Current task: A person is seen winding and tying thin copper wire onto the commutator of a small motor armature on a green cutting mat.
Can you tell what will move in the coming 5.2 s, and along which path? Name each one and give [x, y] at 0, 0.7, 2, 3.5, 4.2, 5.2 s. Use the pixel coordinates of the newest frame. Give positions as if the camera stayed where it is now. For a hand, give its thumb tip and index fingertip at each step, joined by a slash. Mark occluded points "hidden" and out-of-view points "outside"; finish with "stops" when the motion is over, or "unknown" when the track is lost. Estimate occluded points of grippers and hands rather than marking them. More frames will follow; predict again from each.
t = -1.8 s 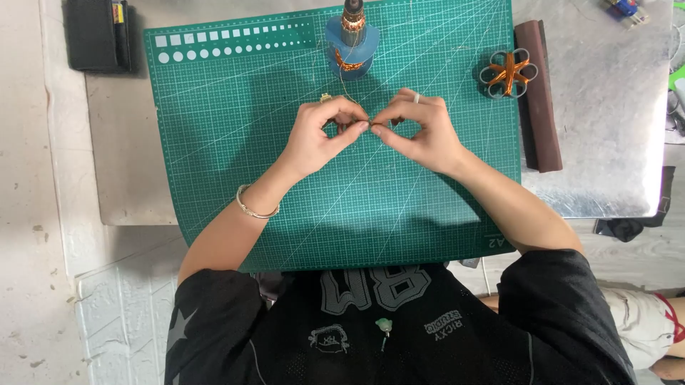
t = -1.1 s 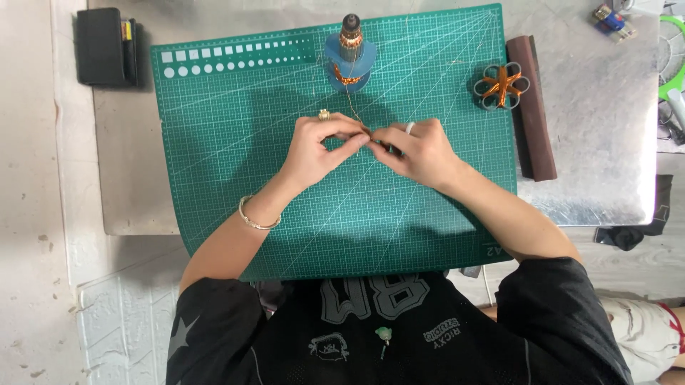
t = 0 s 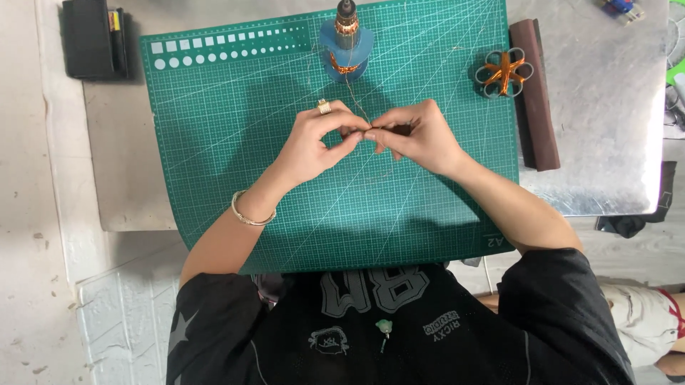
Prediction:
thin copper wire strand: [360, 109] [361, 110] [358, 105] [365, 113] [363, 110] [347, 100]
left hand: [360, 134]/[370, 128] [369, 139]/[366, 130] [373, 149]/[372, 133] [362, 132]/[369, 131] [367, 135]/[371, 137] [359, 126]/[363, 125]
right hand: [369, 136]/[365, 132] [369, 132]/[365, 130] [373, 125]/[378, 129] [376, 132]/[375, 143] [377, 134]/[377, 143] [372, 129]/[365, 128]

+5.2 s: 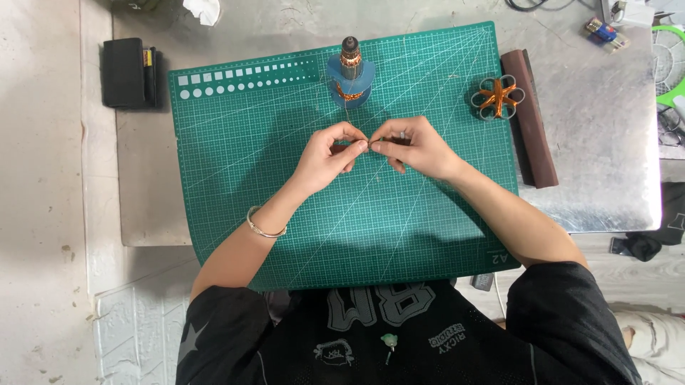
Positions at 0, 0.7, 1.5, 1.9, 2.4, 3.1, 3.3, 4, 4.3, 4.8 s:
thin copper wire strand: [351, 122] [344, 119] [330, 108] [327, 103] [318, 100] [344, 106] [349, 109] [352, 111] [354, 115] [356, 110]
blue spool of copper wire: [350, 81] [350, 81] [350, 81] [350, 81] [351, 79] [351, 56] stops
small motor armature: [350, 53] [350, 53] [350, 53] [350, 53] [350, 53] [351, 30] stops
left hand: [363, 145]/[366, 144] [356, 138]/[360, 140] [340, 130]/[343, 131] [342, 124]/[342, 128] [340, 126]/[343, 130] [347, 125]/[349, 127] [350, 125]/[353, 127] [351, 127]/[355, 130] [356, 136]/[358, 143] [361, 141]/[365, 143]
right hand: [375, 147]/[368, 147] [382, 145]/[375, 152] [455, 101]/[449, 103] [397, 103]/[402, 81] [350, 102]/[359, 57] [361, 116]/[357, 118] [360, 122]/[356, 128] [357, 128]/[361, 134] stops

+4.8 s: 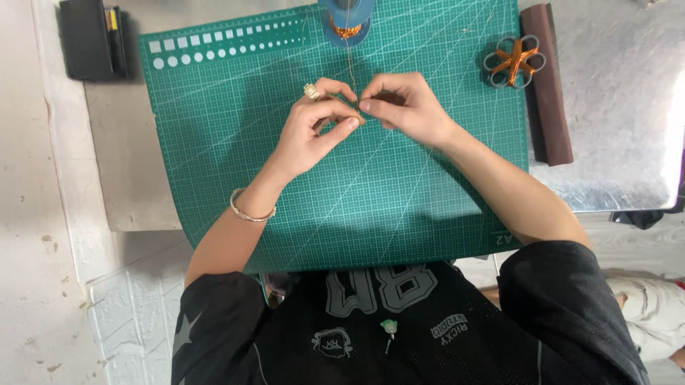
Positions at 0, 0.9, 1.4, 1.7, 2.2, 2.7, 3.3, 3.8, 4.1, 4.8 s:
left hand: [358, 121]/[363, 122] [363, 124]/[363, 124] [361, 122]/[362, 125] [352, 115]/[354, 117] [353, 111]/[362, 122] [360, 131]/[369, 142] [370, 133]/[374, 135] [350, 113]/[359, 118] [353, 124]/[363, 133] [368, 132]/[370, 133]
right hand: [360, 103]/[362, 111] [360, 113]/[357, 110] [367, 105]/[362, 114] [362, 107]/[357, 118] [376, 104]/[372, 116] [375, 114]/[370, 125] [361, 115]/[357, 119] [371, 104]/[367, 115] [372, 107]/[375, 119] [361, 113]/[356, 119]

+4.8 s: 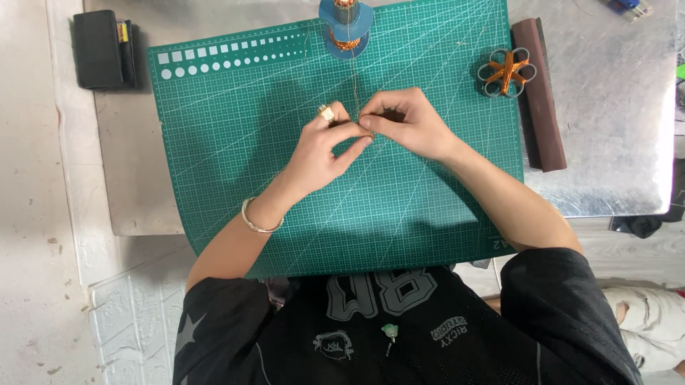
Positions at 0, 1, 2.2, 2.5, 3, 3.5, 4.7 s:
left hand: [367, 138]/[369, 139] [354, 126]/[363, 132] [368, 137]/[372, 134] [366, 137]/[368, 138] [359, 127]/[356, 119] [356, 124]/[365, 126] [368, 135]/[373, 135]
right hand: [360, 120]/[355, 125] [389, 106]/[387, 115] [363, 117]/[361, 126] [359, 123]/[355, 127] [365, 119]/[361, 128] [369, 114]/[366, 126] [362, 118]/[356, 122]

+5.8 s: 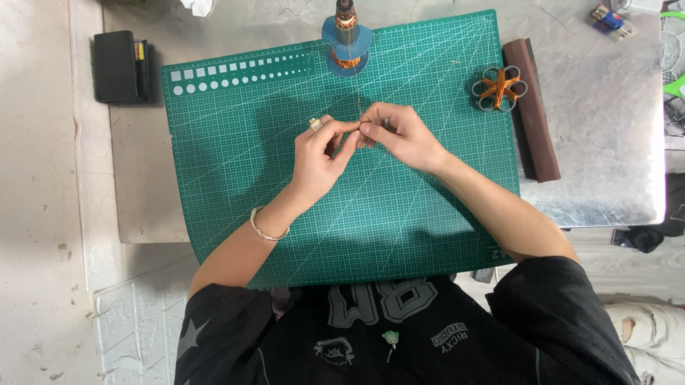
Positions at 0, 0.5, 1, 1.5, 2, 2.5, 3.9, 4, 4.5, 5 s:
left hand: [355, 132]/[359, 128] [355, 135]/[359, 137] [365, 148]/[371, 149] [363, 148]/[367, 149] [368, 154]/[371, 151] [368, 153]/[370, 152] [370, 156]/[369, 159] [368, 159]/[370, 160] [354, 137]/[355, 141] [356, 135]/[358, 132]
right hand: [360, 126]/[356, 134] [366, 129]/[362, 135] [366, 129]/[362, 135] [370, 128]/[368, 135] [368, 131]/[363, 132] [362, 130]/[356, 132] [357, 140]/[358, 138] [359, 135]/[357, 137] [363, 136]/[359, 144] [356, 144]/[352, 146]

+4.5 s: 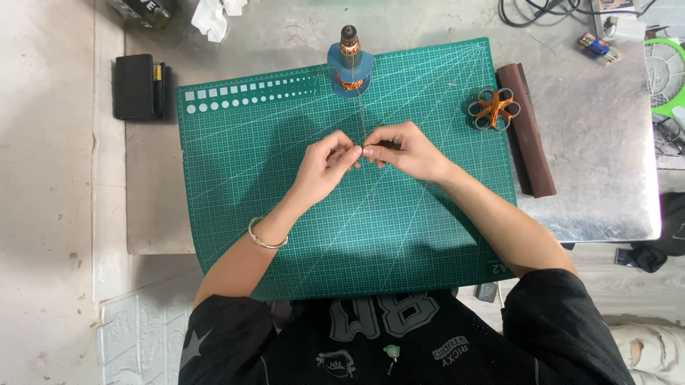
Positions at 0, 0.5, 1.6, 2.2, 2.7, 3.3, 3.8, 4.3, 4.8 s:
thin copper wire strand: [364, 124] [358, 125] [352, 130] [354, 125] [355, 129] [358, 129] [358, 125] [352, 126] [358, 129]
left hand: [356, 152]/[357, 156] [358, 151]/[360, 148] [351, 150]/[356, 155] [349, 158]/[353, 166] [366, 164]/[368, 161] [371, 170]/[369, 169] [358, 158]/[366, 163] [364, 164]/[368, 165] [367, 164]/[369, 164]
right hand: [364, 151]/[361, 158] [358, 159]/[354, 160] [361, 157]/[359, 164] [372, 144]/[368, 153] [365, 148]/[363, 152] [367, 147]/[365, 154] [369, 149]/[369, 157] [367, 142]/[365, 141] [369, 149]/[366, 153]

